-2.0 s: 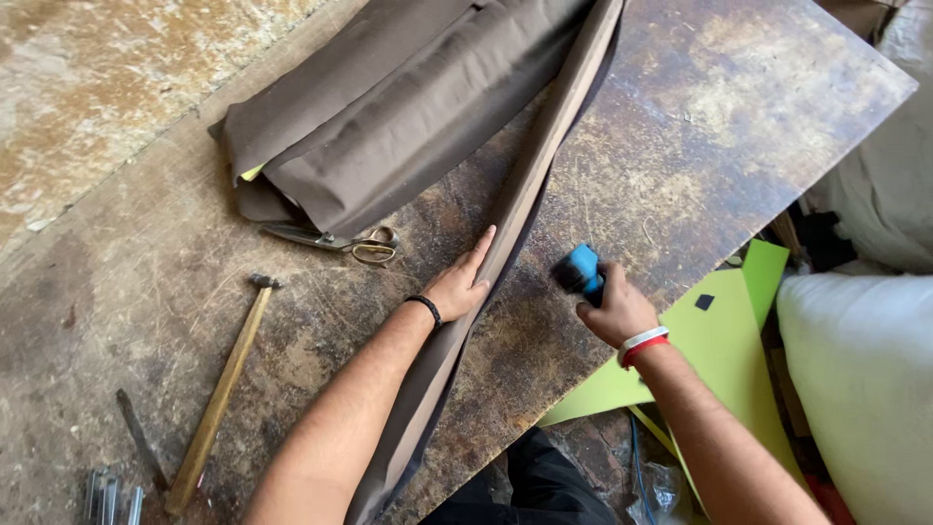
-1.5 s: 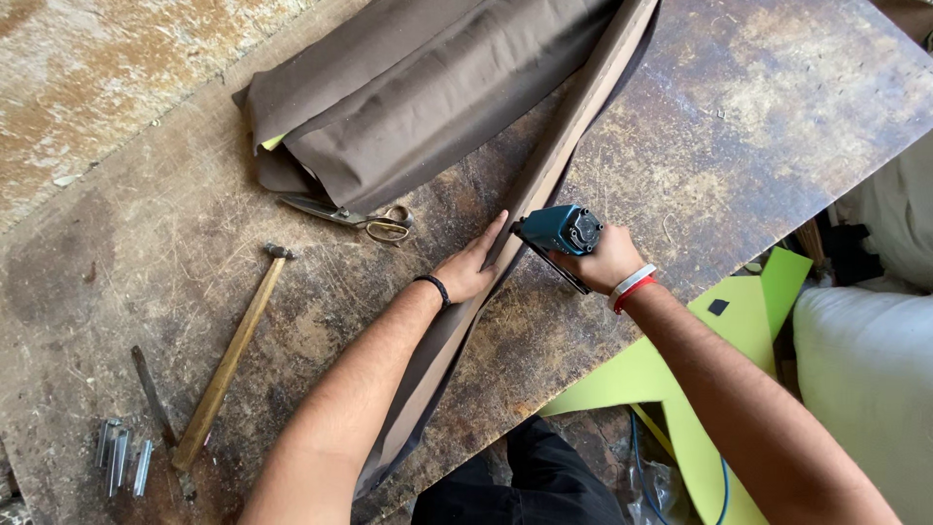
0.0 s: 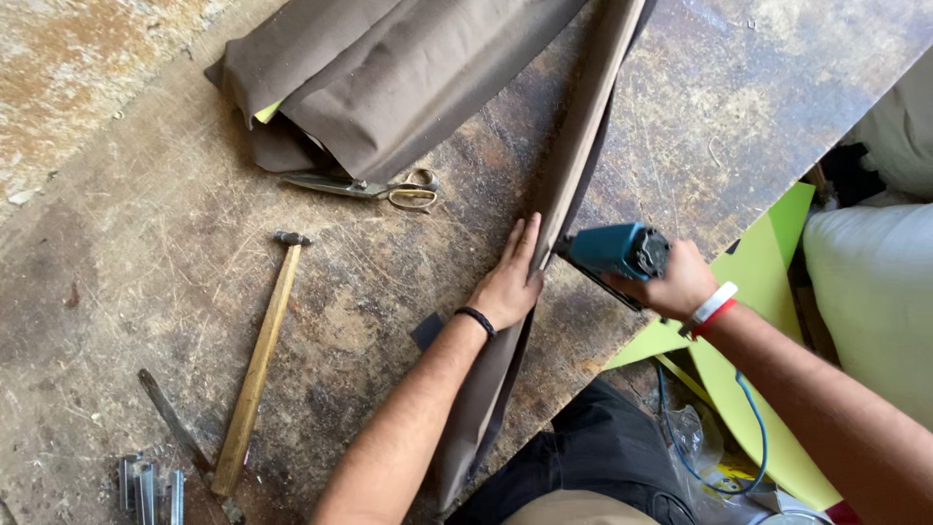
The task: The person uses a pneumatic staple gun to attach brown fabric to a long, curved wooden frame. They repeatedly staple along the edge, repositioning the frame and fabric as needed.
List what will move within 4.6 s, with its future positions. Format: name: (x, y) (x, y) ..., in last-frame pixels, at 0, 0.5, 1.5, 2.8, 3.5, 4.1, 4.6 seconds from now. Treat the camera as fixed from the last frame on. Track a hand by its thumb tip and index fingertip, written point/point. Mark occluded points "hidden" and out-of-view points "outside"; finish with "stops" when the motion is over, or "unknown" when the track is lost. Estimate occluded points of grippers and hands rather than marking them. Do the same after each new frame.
blue pneumatic staple gun: (620, 258) (592, 270) (602, 294) (574, 362) (564, 379) (562, 412) (555, 423)
long wooden frame covered in brown fabric: (573, 153) (578, 141) (587, 149) (595, 167) (600, 187) (601, 192) (599, 205)
left hand: (539, 276)/(532, 212) (530, 287)/(527, 208) (528, 321)/(516, 263) (515, 355)/(504, 301) (519, 382)/(504, 310) (510, 403)/(495, 340) (513, 428)/(492, 348)
right hand: (606, 281)/(618, 264) (586, 295)/(608, 284) (587, 322)/(615, 316) (562, 392)/(592, 381) (555, 410)/(587, 397) (550, 440)/(568, 427) (545, 454)/(561, 438)

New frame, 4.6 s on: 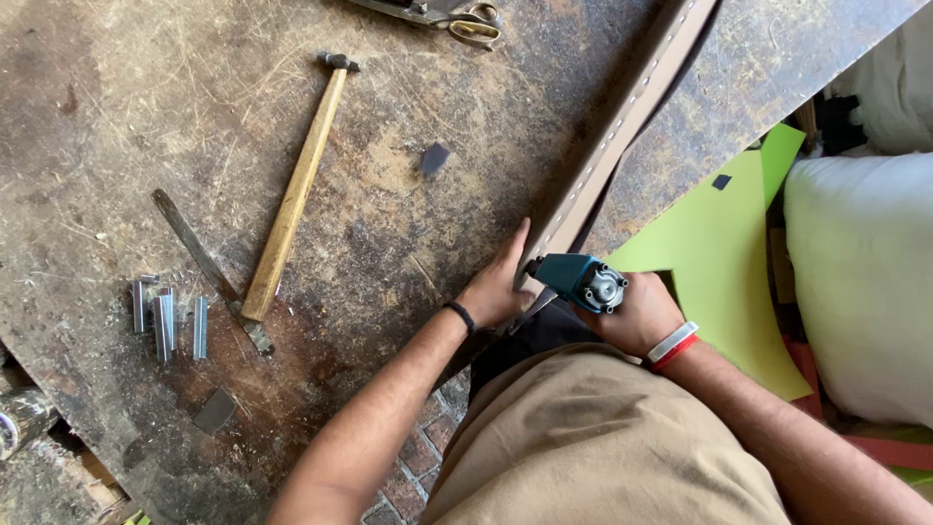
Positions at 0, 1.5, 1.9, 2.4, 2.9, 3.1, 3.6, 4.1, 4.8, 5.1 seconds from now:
blue pneumatic staple gun: (585, 284) (640, 182) (676, 150) stops
long wooden frame covered in brown fabric: (659, 70) (672, 55) (681, 45) (657, 57) (654, 64) (654, 60) (664, 60) (669, 42) (573, 105) (531, 93)
left hand: (533, 300)/(522, 221) (432, 271)/(460, 231) (420, 291)/(423, 235) (410, 292)/(408, 235) (407, 292)/(406, 235) (406, 294)/(407, 237) (414, 296)/(414, 240) (402, 285)/(400, 230) (537, 246)/(519, 219) (561, 254)/(548, 193)
right hand: (577, 307)/(590, 297) (631, 211)/(632, 160) (675, 144)/(677, 113) unknown

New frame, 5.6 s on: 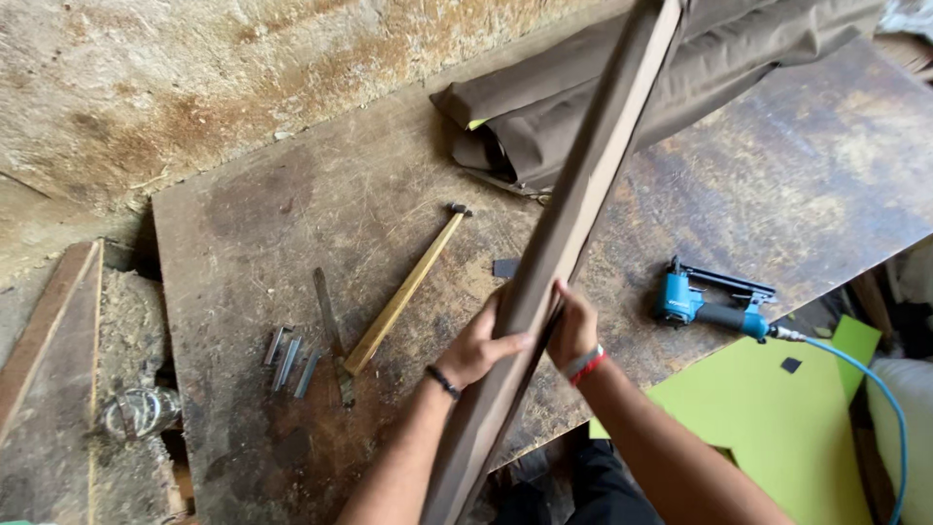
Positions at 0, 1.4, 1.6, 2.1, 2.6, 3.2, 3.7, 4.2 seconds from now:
blue pneumatic staple gun: (711, 303) (711, 303) (711, 303) (711, 303) (695, 296) (657, 190) (641, 219) (694, 244)
long wooden frame covered in brown fabric: (536, 292) (552, 330) (552, 325) (515, 358) (511, 366) (512, 361) (514, 363) (531, 367)
left hand: (532, 340)/(527, 284) (611, 212)/(604, 193) (622, 220)/(611, 187) (592, 241)/(587, 195) (588, 235)/(586, 186) (582, 244)/(582, 194) (577, 250)/(586, 188) (618, 242)/(606, 191)
right hand: (562, 284)/(536, 280) (635, 212)/(618, 220) (628, 215)/(613, 220) (613, 235)/(613, 251) (673, 329)/(678, 304) (640, 219)/(654, 217) (630, 241)/(649, 243) (629, 258)/(629, 259)

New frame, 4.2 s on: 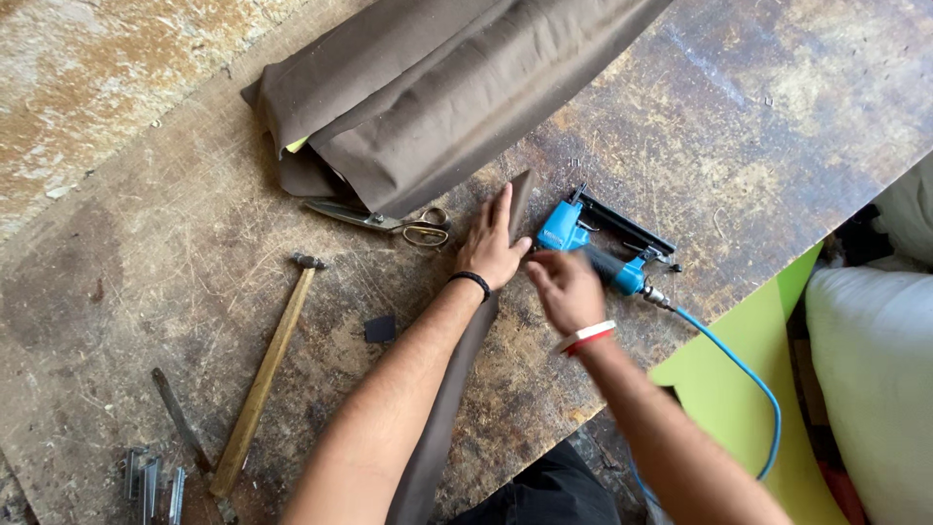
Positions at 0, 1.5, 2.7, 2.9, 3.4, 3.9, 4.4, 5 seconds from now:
blue pneumatic staple gun: (601, 246) (601, 246) (524, 256) (514, 270) (589, 266) (601, 279) stops
long wooden frame covered in brown fabric: (437, 416) (431, 423) (418, 409) (414, 413) (437, 393) (453, 376) (445, 374) (429, 382)
left hand: (523, 241)/(500, 181) (493, 293)/(483, 229) (473, 282)/(464, 217) (471, 286)/(463, 216) (484, 271)/(475, 205) (468, 289)/(465, 261) (509, 246)/(495, 197) (477, 292)/(465, 232)
right hand: (532, 268)/(536, 263) (526, 254)/(530, 257) (526, 279)/(542, 270) (520, 291)/(544, 286) (559, 285)/(569, 248) (518, 260)/(504, 271) (504, 265)/(491, 261) (534, 281)/(553, 258)

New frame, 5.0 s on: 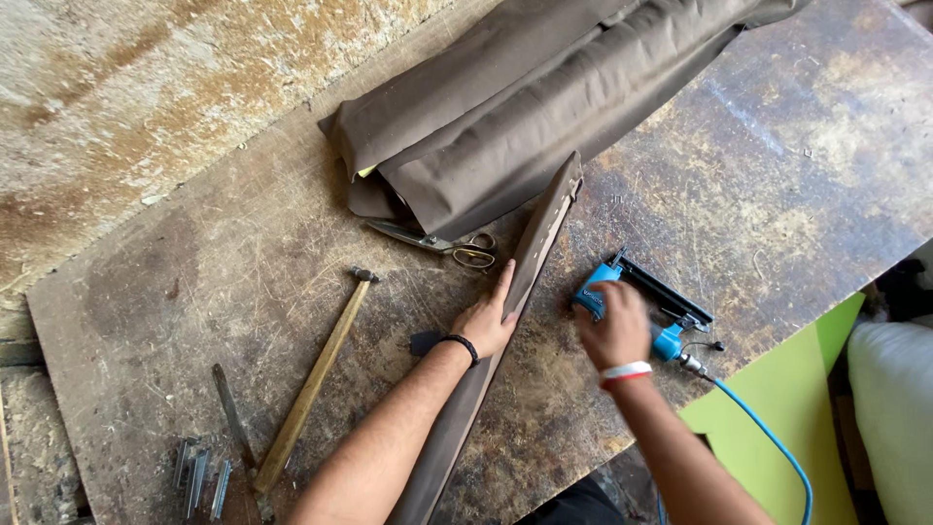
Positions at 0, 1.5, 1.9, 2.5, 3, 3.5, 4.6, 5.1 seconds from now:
blue pneumatic staple gun: (644, 309) (617, 299) (667, 313) (667, 313) (667, 313) (635, 287) (651, 301) (690, 313)
long wooden frame covered in brown fabric: (464, 401) (469, 387) (525, 349) (541, 341) (510, 349) (505, 347) (515, 337) (565, 322)
left hand: (514, 317)/(507, 259) (510, 320)/(499, 258) (589, 273)/(571, 228) (602, 306)/(601, 252) (541, 323)/(541, 263) (541, 314)/(542, 255) (530, 322)/(529, 259) (555, 315)/(550, 284)
right hand: (571, 309)/(592, 288) (602, 318)/(617, 280) (572, 299)/(549, 313) (583, 307)/(570, 303) (563, 297)/(559, 310) (618, 310)/(635, 296) (628, 321)/(643, 283) (613, 293)/(590, 296)

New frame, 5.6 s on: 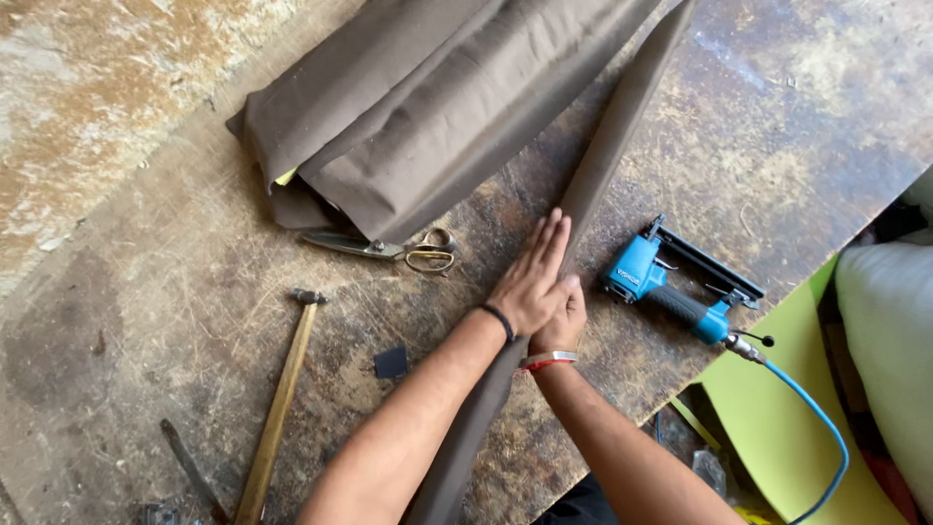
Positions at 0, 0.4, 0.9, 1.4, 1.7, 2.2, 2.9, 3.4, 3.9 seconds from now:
blue pneumatic staple gun: (678, 286) (678, 286) (664, 265) (597, 258) (573, 288) (662, 261) (678, 272) (678, 272) (667, 261)
long wooden frame covered in brown fabric: (535, 292) (517, 307) (514, 294) (515, 294) (513, 294) (520, 282) (564, 282) (555, 273) (539, 259)
left hand: (574, 269)/(558, 214) (530, 305)/(515, 246) (518, 292)/(514, 236) (521, 294)/(517, 230) (517, 301)/(515, 228) (524, 300)/(514, 229) (533, 322)/(525, 280) (577, 270)/(560, 213) (528, 304)/(523, 242)
right hand: (562, 275)/(549, 269) (545, 261)/(535, 273) (622, 294)/(658, 235) (583, 278)/(592, 258) (567, 307)/(587, 294) (626, 283)/(647, 235) (600, 280)/(576, 279) (562, 270)/(551, 267) (623, 292)/(660, 245)

